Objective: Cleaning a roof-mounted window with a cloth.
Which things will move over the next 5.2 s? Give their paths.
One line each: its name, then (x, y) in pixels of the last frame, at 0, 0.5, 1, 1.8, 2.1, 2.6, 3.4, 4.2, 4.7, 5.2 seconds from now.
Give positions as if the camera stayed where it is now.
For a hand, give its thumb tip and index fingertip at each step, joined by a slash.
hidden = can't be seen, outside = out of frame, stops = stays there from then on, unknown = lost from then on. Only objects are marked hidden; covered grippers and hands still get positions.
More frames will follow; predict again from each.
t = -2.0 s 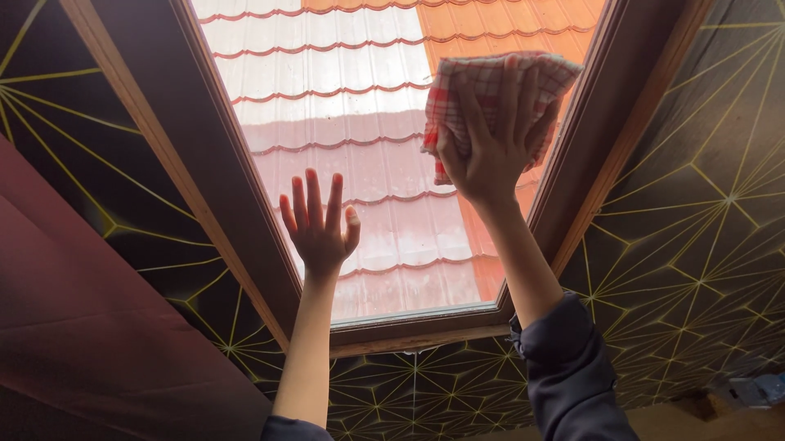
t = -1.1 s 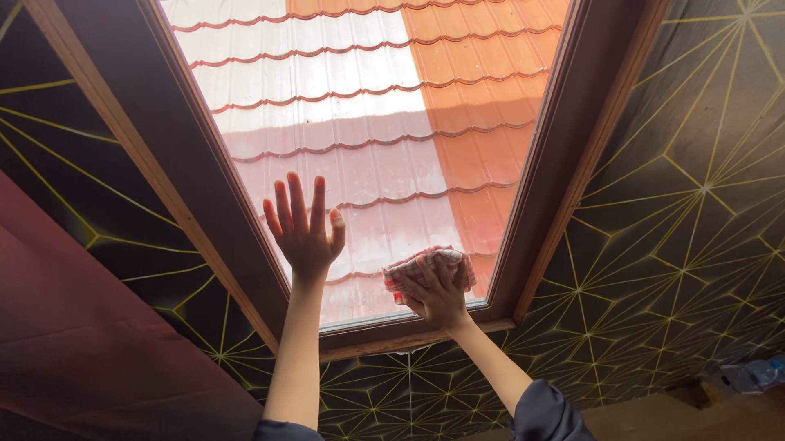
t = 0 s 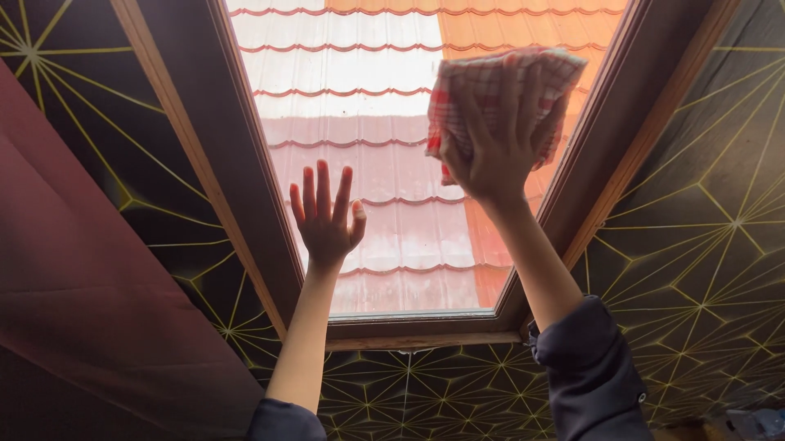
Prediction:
red and white checkered cloth: (500, 108) (421, 212) (477, 61) (443, 65) (523, 74) (476, 230) (523, 79) (483, 157) (465, 237) (432, 280)
right hand: (443, 128)/(462, 80) (400, 247)/(381, 222) (408, 105)/(419, 36) (386, 104)/(390, 45) (457, 97)/(480, 38) (438, 244)/(446, 216) (460, 104)/(477, 50) (438, 207)/(429, 171) (432, 267)/(422, 244) (419, 304)/(393, 294)

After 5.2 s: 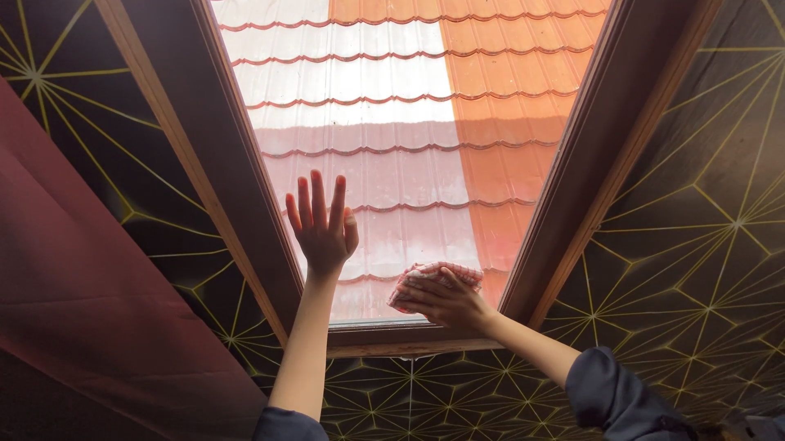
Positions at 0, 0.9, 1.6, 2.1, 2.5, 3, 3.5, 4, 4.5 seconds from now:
red and white checkered cloth: (435, 287) (476, 97) (473, 178) (456, 263) (464, 275) (494, 140) (476, 164) (452, 283) (487, 158)
right hand: (423, 310)/(397, 301) (429, 147)/(422, 105) (425, 195)/(438, 158) (421, 276)/(429, 251) (429, 288)/(439, 261) (444, 156)/(463, 109) (426, 183)/(445, 139) (420, 294)/(427, 270) (442, 173)/(456, 132)

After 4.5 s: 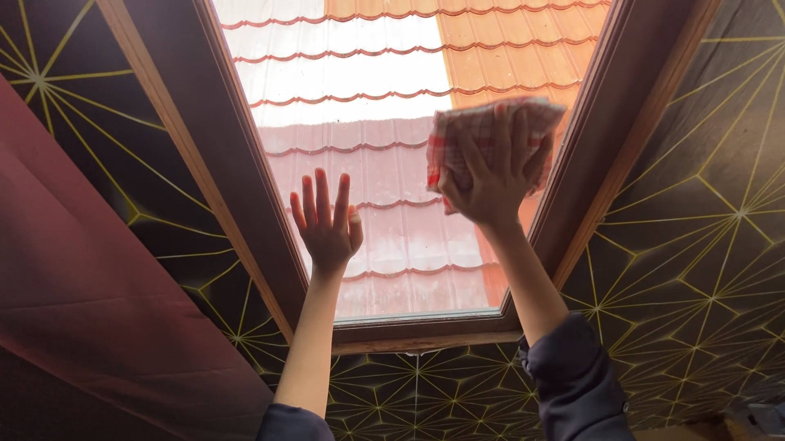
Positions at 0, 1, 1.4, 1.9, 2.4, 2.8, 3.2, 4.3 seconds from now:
red and white checkered cloth: (491, 149) (469, 112) (452, 58) (377, 82) (498, 99) (460, 250) (459, 296) (420, 252)
right hand: (444, 166)/(459, 124) (431, 174)/(410, 134) (397, 83)/(410, 24) (336, 143)/(316, 103) (445, 116)/(460, 67) (426, 261)/(433, 235) (431, 308)/(432, 288) (392, 277)/(380, 258)

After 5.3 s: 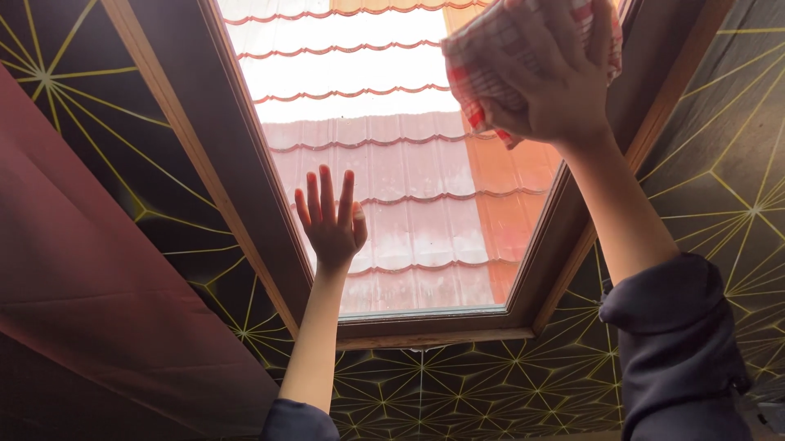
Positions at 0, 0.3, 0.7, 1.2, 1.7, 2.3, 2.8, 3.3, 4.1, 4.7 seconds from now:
red and white checkered cloth: (531, 64) (523, 101) (470, 242) (475, 267) (508, 77) (436, 218) (470, 242) (531, 69) (439, 277) (420, 273)
right hand: (484, 107)/(482, 42) (469, 121)/(495, 67) (432, 251)/(452, 222) (443, 282)/(446, 259) (448, 110)/(473, 47) (402, 249)/(394, 220) (453, 272)/(427, 264) (476, 96)/(491, 42) (410, 292)/(407, 272) (395, 293)/(386, 274)

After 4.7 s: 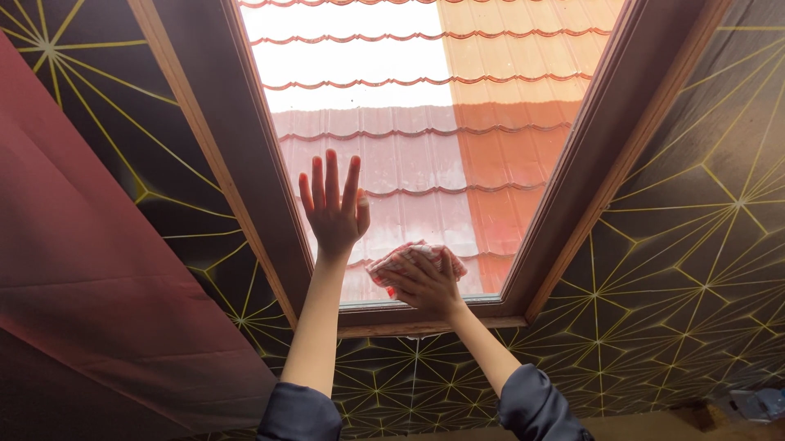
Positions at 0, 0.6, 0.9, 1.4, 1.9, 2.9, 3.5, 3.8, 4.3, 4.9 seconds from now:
red and white checkered cloth: (416, 267) (528, 85) (463, 182) (454, 274) (508, 85) (450, 279) (467, 240) (497, 113) (490, 162) (457, 262)
right hand: (390, 287)/(382, 268) (467, 107)/(488, 56) (421, 205)/(423, 173) (429, 297)/(418, 277) (465, 114)/(465, 73) (423, 292)/(423, 272) (437, 252)/(439, 231) (451, 137)/(462, 91) (448, 181)/(459, 141) (429, 278)/(430, 255)

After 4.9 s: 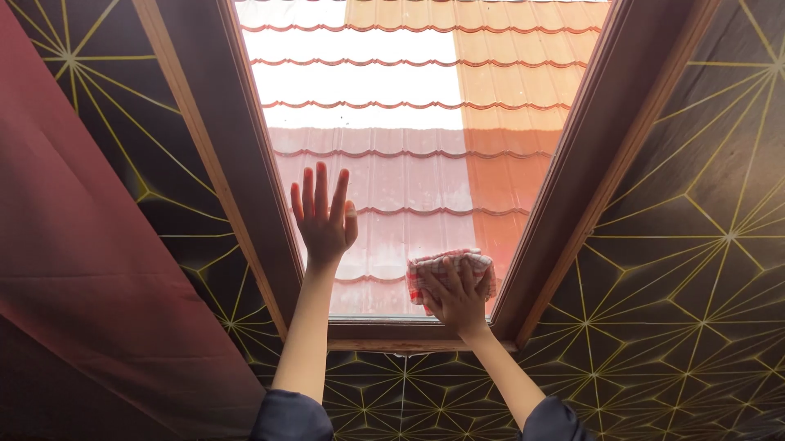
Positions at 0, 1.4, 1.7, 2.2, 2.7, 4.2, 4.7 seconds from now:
red and white checkered cloth: (450, 278) (500, 100) (502, 120) (461, 280) (471, 245) (384, 153) (392, 160)
left hand: (347, 202)/(345, 170) (350, 207)/(348, 176) (349, 206)/(348, 175) (351, 206)/(349, 175) (352, 205)/(351, 175) (428, 187)/(420, 155) (431, 193)/(424, 158)
right hand: (422, 293)/(424, 269) (451, 125)/(461, 78) (454, 141)/(468, 94) (430, 289)/(437, 267) (440, 255)/(444, 232) (437, 162)/(436, 118) (501, 114)/(526, 65)

